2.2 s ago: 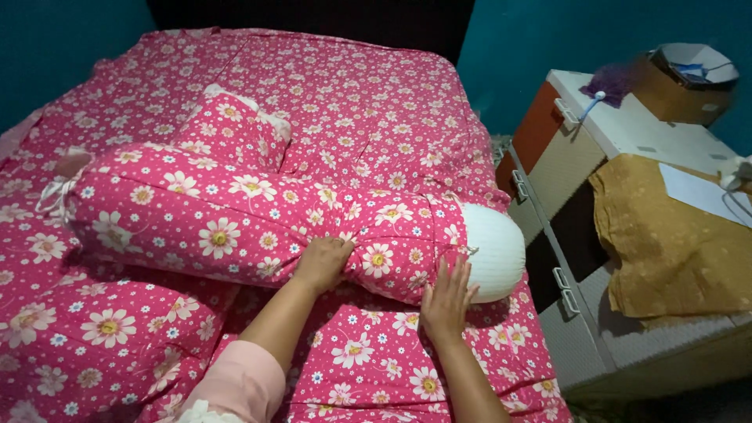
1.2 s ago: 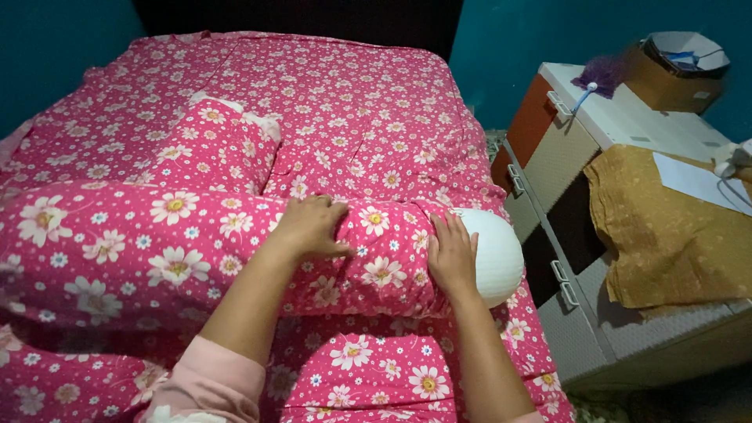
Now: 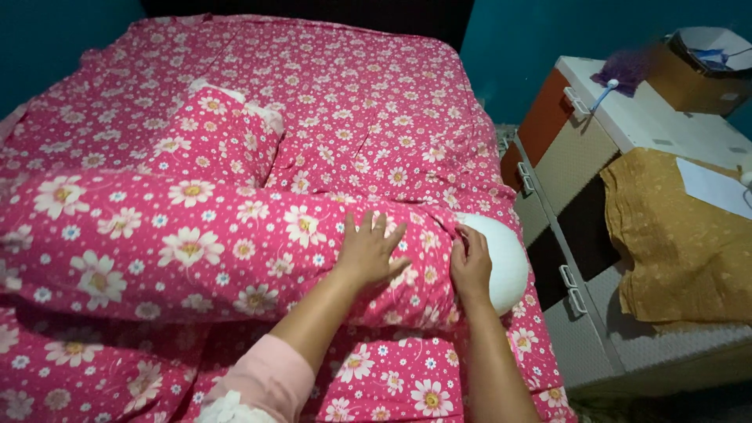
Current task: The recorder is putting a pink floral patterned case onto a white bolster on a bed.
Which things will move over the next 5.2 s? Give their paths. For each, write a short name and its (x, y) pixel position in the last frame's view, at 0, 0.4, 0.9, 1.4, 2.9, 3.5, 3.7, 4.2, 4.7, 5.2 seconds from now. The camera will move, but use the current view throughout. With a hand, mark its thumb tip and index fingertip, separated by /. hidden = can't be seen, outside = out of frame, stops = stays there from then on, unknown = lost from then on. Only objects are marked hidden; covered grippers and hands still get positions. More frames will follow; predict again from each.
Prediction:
pink floral bolster case: (229, 253) (246, 247) (249, 247) (246, 247) (230, 290) (239, 290) (235, 291) (233, 320) (242, 318) (241, 304)
white bolster: (503, 262) (503, 244) (500, 250) (503, 245) (514, 282) (515, 293) (520, 296) (528, 299) (528, 309) (527, 316)
left hand: (412, 262)/(406, 223) (409, 243)/(401, 211) (407, 243)/(396, 213) (410, 249)/(401, 218) (413, 265)/(394, 229) (428, 271)/(417, 234) (421, 258)/(404, 222) (411, 305)/(398, 262) (419, 311)/(413, 269) (428, 322)/(432, 286)
right hand: (458, 241)/(459, 226) (479, 278)/(480, 269) (445, 277)/(458, 271) (473, 281)/(486, 274) (451, 268)/(462, 252) (475, 276)/(474, 273) (475, 283)/(480, 272) (447, 264)/(451, 242) (467, 260)/(472, 252) (474, 264)/(485, 252)

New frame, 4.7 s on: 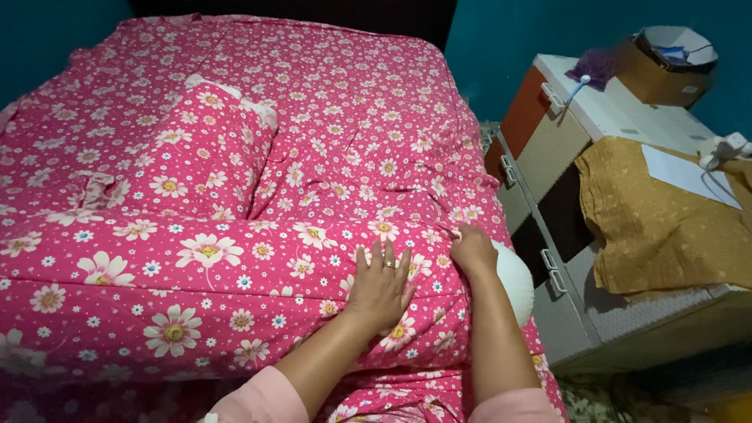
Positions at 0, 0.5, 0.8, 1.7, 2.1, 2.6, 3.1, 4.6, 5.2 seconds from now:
pink floral bolster case: (241, 300) (238, 289) (234, 287) (239, 266) (244, 253) (238, 238) (242, 240) (257, 219) (256, 217)
white bolster: (515, 282) (514, 290) (514, 287) (502, 269) (496, 254) (501, 234) (500, 235) (498, 221) (497, 217)
left hand: (413, 286)/(406, 247) (422, 296)/(424, 263) (425, 305)/(423, 262) (393, 266)/(390, 236) (375, 245)/(367, 216) (367, 218)/(358, 197) (373, 218)/(363, 194) (392, 238)/(381, 199) (396, 223)/(382, 189)
right hand: (457, 240)/(461, 233) (463, 246)/(473, 235) (460, 238)/(467, 237) (423, 239)/(423, 231) (415, 211)/(414, 206) (460, 238)/(459, 226) (445, 250)/(466, 238) (463, 245)/(471, 229) (438, 249)/(452, 239)

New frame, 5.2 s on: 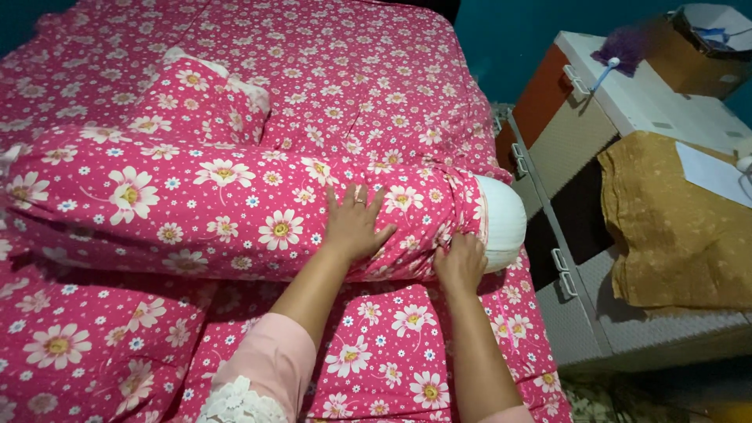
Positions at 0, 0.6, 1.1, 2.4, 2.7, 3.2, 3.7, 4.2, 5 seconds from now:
pink floral bolster case: (247, 214) (253, 208) (265, 220) (189, 269) (201, 254) (212, 252) (202, 282) (201, 304) (218, 313)
white bolster: (503, 221) (498, 217) (499, 226) (505, 250) (482, 237) (479, 235) (493, 244) (502, 271) (508, 278)
left hand: (395, 225)/(382, 187) (401, 257)/(403, 207) (381, 249)/(384, 235) (377, 248)/(364, 217) (379, 247)/(373, 199) (374, 247)/(364, 205) (385, 306)/(379, 256) (362, 241)/(343, 202) (368, 280)/(357, 237)
right hand: (439, 252)/(454, 241) (455, 239)/(463, 230) (455, 256)/(462, 252) (453, 237)/(459, 226) (403, 244)/(411, 215) (409, 245)/(412, 220) (417, 201)/(425, 189) (425, 249)/(450, 233) (452, 228)/(455, 229)

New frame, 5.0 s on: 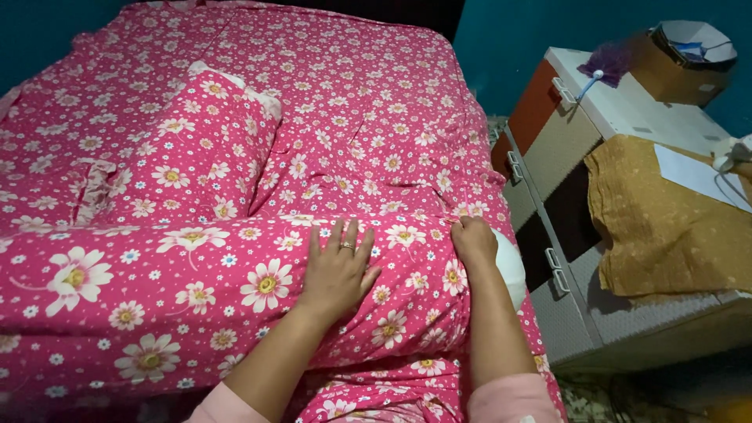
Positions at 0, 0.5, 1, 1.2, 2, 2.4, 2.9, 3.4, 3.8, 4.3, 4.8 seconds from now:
pink floral bolster case: (235, 300) (240, 293) (249, 285) (252, 284) (230, 275) (237, 253) (245, 241) (249, 241) (243, 228) (239, 205) (239, 209)
white bolster: (511, 268) (518, 264) (509, 242) (508, 244) (501, 240) (501, 228) (495, 218) (493, 214) (489, 209) (481, 189) (478, 183)
left hand: (379, 268)/(368, 228) (391, 298)/(384, 248) (389, 289)/(380, 243) (391, 286)/(383, 240) (372, 328)/(376, 267) (375, 280)/(369, 222) (373, 256)/(364, 202) (379, 268)/(382, 216) (347, 290)/(356, 231) (354, 242)/(343, 177) (360, 226)/(350, 182)
right hand: (457, 223)/(459, 224) (455, 218)/(462, 227) (449, 256)/(474, 253) (456, 252)/(468, 242) (449, 223)/(457, 221) (459, 230)/(462, 215) (439, 247)/(457, 237) (463, 237)/(468, 229) (454, 214)/(460, 212) (430, 233)/(445, 221) (425, 220)/(437, 208)

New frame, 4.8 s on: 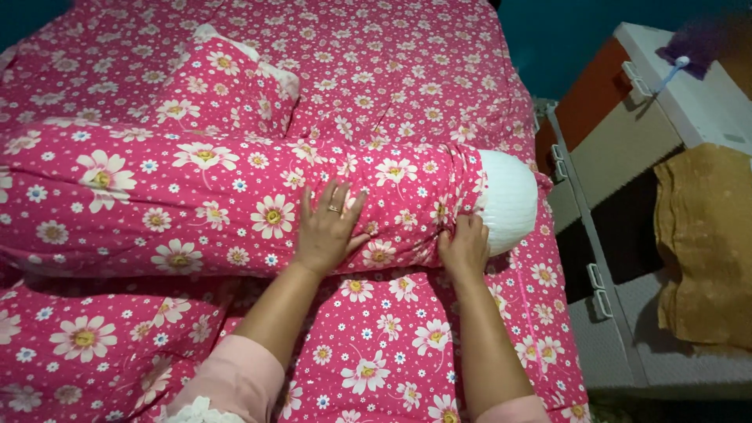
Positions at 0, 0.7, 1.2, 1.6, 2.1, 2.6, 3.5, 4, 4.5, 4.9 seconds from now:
pink floral bolster case: (241, 208) (243, 214) (231, 240) (229, 267) (247, 227) (247, 227) (247, 226) (257, 221) (261, 221) (268, 220)
white bolster: (510, 200) (507, 215) (518, 245) (565, 281) (544, 272) (527, 269) (527, 247) (531, 254) (531, 256) (536, 262)
left hand: (371, 236)/(363, 188) (343, 252)/(351, 239) (323, 281)/(335, 271) (328, 305)/(341, 272) (423, 266)/(422, 207) (431, 268)/(427, 216) (414, 243)/(410, 205) (416, 240)/(409, 206) (422, 246)/(415, 208) (454, 262)/(456, 219)
right hand: (444, 233)/(459, 220) (444, 256)/(455, 245) (457, 285)/(462, 278) (492, 279)/(508, 265) (470, 249)/(490, 237) (485, 252)/(490, 245) (512, 273)/(512, 263) (460, 277)/(480, 281) (473, 280)/(483, 277) (473, 290)/(482, 286)

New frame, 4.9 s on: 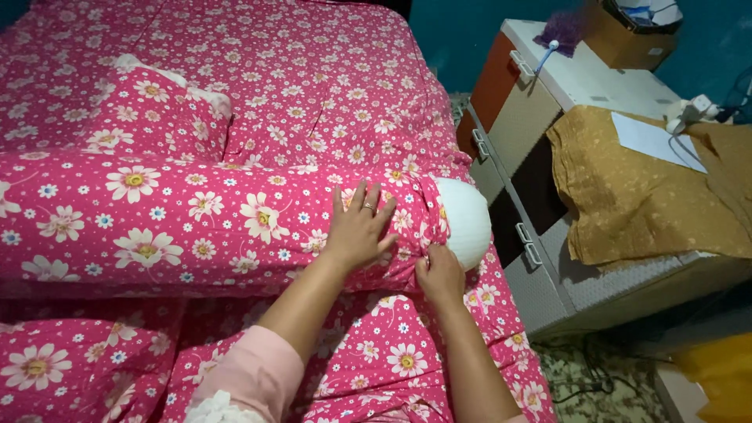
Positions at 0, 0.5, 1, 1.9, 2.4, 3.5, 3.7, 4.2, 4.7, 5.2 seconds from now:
pink floral bolster case: (217, 229) (212, 239) (200, 248) (202, 249) (201, 246) (211, 234) (217, 234) (222, 206) (223, 209) (204, 235)
white bolster: (466, 221) (464, 215) (471, 228) (474, 229) (472, 237) (467, 227) (468, 226) (468, 199) (463, 195) (476, 216)
left hand: (398, 234)/(393, 197) (393, 258)/(384, 213) (392, 285)/(384, 234) (395, 294)/(388, 243) (396, 292)/(391, 242) (392, 258)/(383, 210) (384, 248)/(382, 201) (316, 265)/(314, 189) (306, 251)/(305, 207) (301, 249)/(309, 233)
right hand: (422, 259)/(429, 254) (427, 241)/(437, 249) (422, 218)/(432, 212) (405, 214)/(405, 197) (422, 209)/(429, 206) (418, 301)/(420, 299) (407, 295)/(412, 282) (411, 247)/(421, 228) (399, 250)/(408, 223) (412, 261)/(423, 237)

